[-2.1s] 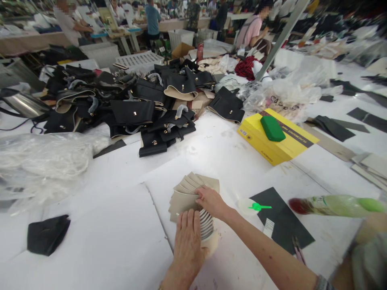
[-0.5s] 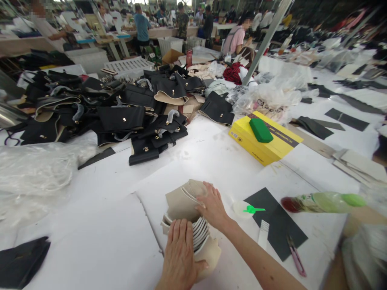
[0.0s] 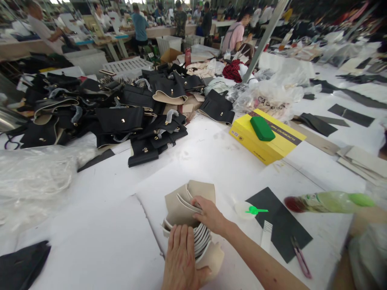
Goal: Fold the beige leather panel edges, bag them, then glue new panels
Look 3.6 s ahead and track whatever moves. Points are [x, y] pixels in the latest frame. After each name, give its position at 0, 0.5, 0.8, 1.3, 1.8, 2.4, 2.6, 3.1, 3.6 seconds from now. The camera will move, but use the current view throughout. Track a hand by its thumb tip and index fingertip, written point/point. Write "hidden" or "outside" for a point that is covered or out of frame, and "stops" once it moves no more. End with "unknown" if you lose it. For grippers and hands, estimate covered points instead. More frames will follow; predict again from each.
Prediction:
stack of beige leather panels: [191, 226] [189, 235] [190, 243] [190, 244] [188, 243] [182, 246] [182, 249] [185, 250] [184, 254]
left hand: [211, 262]/[194, 231] [207, 268]/[193, 235] [207, 284]/[193, 245] [210, 285]/[192, 248] [211, 285]/[192, 248] [191, 274]/[174, 255] [187, 281]/[163, 263] [191, 279]/[175, 284] [175, 278]/[180, 265]
right hand: [196, 215]/[191, 207] [195, 227]/[181, 225] [196, 234]/[190, 230] [204, 197]/[209, 196] [196, 200]/[194, 195] [176, 244]/[169, 221] [178, 248]/[170, 227] [182, 238]/[171, 226] [182, 240]/[173, 234]

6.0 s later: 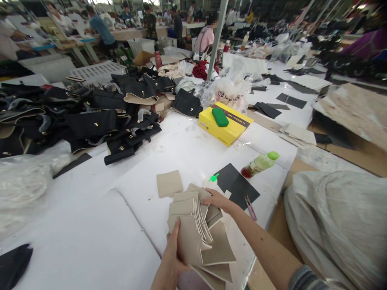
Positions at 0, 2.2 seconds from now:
stack of beige leather panels: [197, 232] [202, 259]
left hand: [179, 218]/[187, 226] [192, 245]/[182, 234]
right hand: [201, 201]/[201, 194] [222, 224]/[209, 232]

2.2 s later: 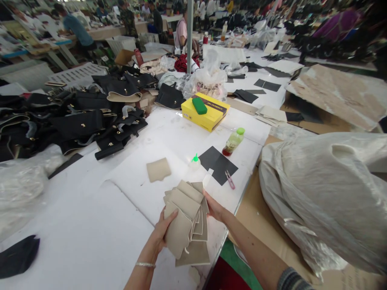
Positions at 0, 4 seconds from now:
stack of beige leather panels: [186, 219] [367, 210]
white woven sack: [327, 193] [331, 203]
left hand: [176, 208]/[170, 206] [238, 232]/[231, 227]
right hand: [201, 191]/[192, 200] outside

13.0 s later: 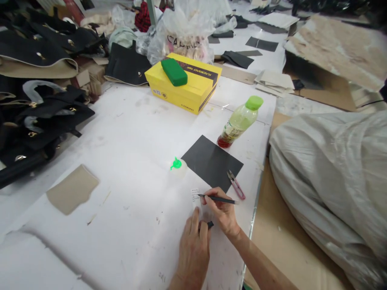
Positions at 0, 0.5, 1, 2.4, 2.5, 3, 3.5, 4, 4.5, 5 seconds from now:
black pen: [218, 199] [214, 211] [213, 211] [217, 210] [217, 210] [215, 211] [216, 211] [220, 206] [271, 215] [307, 237]
left hand: [205, 228]/[206, 224] [201, 230]/[205, 218] [201, 230]/[205, 216] [202, 230]/[205, 219] [202, 229]/[205, 218] [202, 229]/[205, 217] [202, 229]/[205, 218] [203, 230]/[204, 222] stops
right hand: [206, 196]/[206, 197] [201, 205]/[201, 208] [200, 205]/[201, 208] [203, 204]/[204, 208] [203, 204]/[204, 208] [202, 204]/[203, 209] [203, 203]/[204, 208] [205, 201]/[208, 207] [251, 204]/[253, 211] [287, 221]/[288, 228]

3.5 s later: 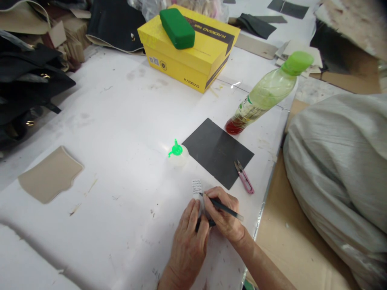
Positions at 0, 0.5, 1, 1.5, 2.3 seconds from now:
black pen: [223, 207] [227, 202] [289, 215] [329, 241] [314, 242]
right hand: [206, 197]/[208, 203] [210, 195]/[212, 202] [265, 201]/[266, 209] [305, 221]/[304, 228] [294, 224]/[295, 232]

